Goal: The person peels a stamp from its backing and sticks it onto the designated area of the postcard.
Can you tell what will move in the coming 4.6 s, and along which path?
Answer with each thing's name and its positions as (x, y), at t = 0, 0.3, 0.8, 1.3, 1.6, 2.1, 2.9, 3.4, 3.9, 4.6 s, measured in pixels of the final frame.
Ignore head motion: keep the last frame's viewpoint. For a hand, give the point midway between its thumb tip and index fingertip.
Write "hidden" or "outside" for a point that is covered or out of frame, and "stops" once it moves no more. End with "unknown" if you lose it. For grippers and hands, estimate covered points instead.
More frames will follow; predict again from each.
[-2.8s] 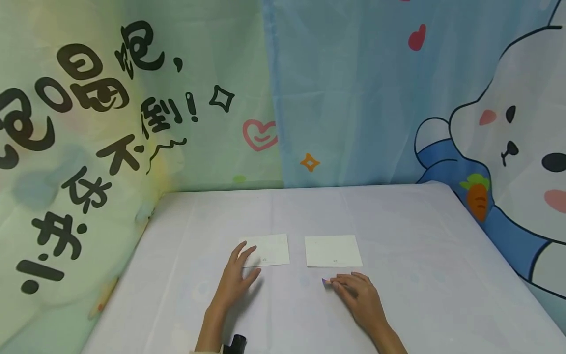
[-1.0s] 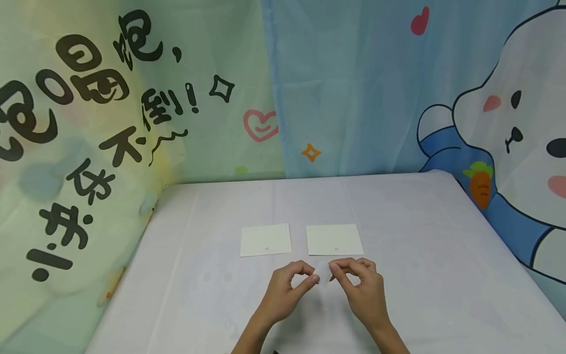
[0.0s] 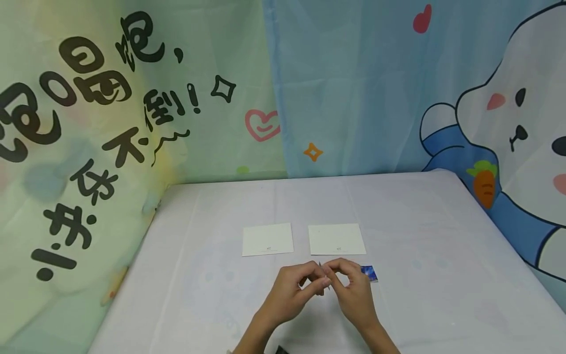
purple stamp with an orange circle: (325, 275) (326, 273) (325, 266) (323, 265) (323, 266) (322, 264) (318, 262) (317, 261) (316, 260) (310, 255)
white stamp backing paper: hidden hidden hidden hidden hidden hidden (323, 266) (327, 257) (332, 255) (316, 282)
left hand: (337, 279) (339, 278) (337, 270) (335, 266) (332, 265) (331, 264) (329, 265) (327, 263) (322, 261) (313, 258)
right hand: (331, 264) (330, 265) (332, 259) (336, 258) (335, 258) (331, 262) (334, 259) (345, 253) (350, 252) (330, 275)

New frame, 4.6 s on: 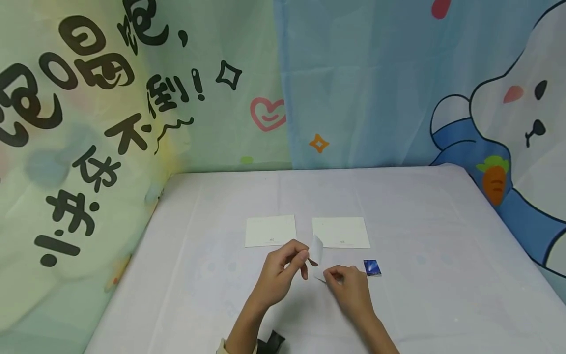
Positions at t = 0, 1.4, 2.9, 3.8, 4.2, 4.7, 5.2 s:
purple stamp with an orange circle: (316, 250) (315, 249) (314, 254) (313, 256) (307, 255) (278, 239) (286, 218)
white stamp backing paper: (320, 275) (335, 272) hidden hidden hidden hidden hidden
left hand: (319, 253) (319, 253) (318, 252) (317, 248) (311, 251) (284, 233) (291, 213)
right hand: (334, 269) (343, 256) (331, 254) (327, 259) (321, 255) (295, 241) (301, 221)

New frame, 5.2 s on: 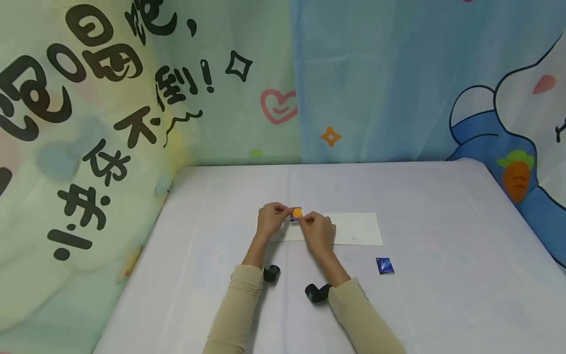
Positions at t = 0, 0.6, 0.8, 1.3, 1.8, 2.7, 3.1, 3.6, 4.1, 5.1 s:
left hand: (301, 209) (304, 212) (304, 212) (304, 214) (304, 214) (304, 214) (303, 214) (300, 211) (295, 208) (280, 228)
right hand: (311, 217) (315, 219) (315, 220) (315, 221) (315, 221) (316, 223) (315, 223) (316, 223) (316, 223) (298, 223)

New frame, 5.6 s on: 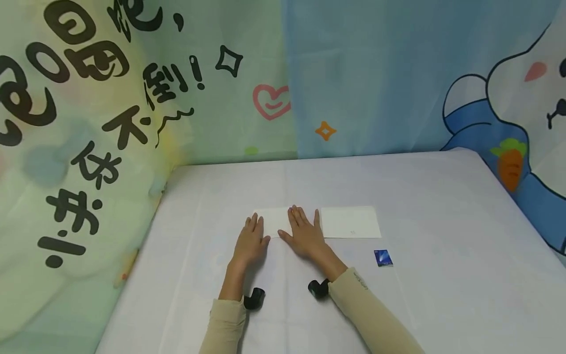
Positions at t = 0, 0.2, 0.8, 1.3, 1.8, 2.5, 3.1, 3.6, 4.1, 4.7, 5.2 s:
dark blue stamp: (383, 258) (383, 258) (383, 258) (383, 258) (383, 261) (383, 263) (382, 262) (377, 262) (353, 249) (345, 222) (340, 221)
left hand: (277, 226) (278, 225) (326, 228) (347, 233) (346, 235) (345, 235) (345, 234) (345, 235) (351, 232) (350, 227) (347, 226)
right hand: (296, 218) (311, 214) (399, 238) (398, 257) (396, 261) (395, 261) (394, 260) (392, 258) (366, 240) (358, 213) (358, 214)

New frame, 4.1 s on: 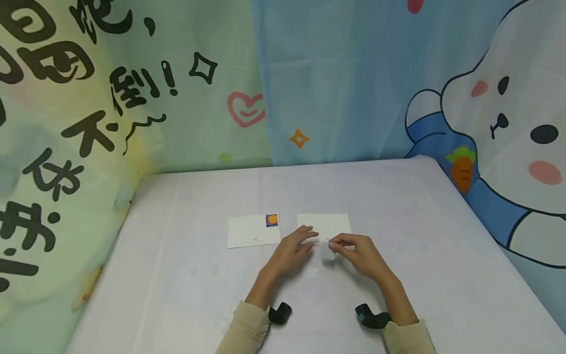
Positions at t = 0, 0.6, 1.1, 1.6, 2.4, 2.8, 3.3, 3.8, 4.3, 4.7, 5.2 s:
dark blue stamp: (328, 252) (319, 226) (315, 225) (311, 225) (310, 227) (307, 230) (306, 231) (305, 230) stops
left hand: (326, 235) (324, 231) (321, 230) (316, 230) (315, 232) (316, 234) (315, 233) (314, 232) stops
right hand: (339, 243) (331, 217) (331, 218) (327, 219) (323, 222) (313, 226) (311, 225) (310, 223) (311, 219) (313, 224) unknown

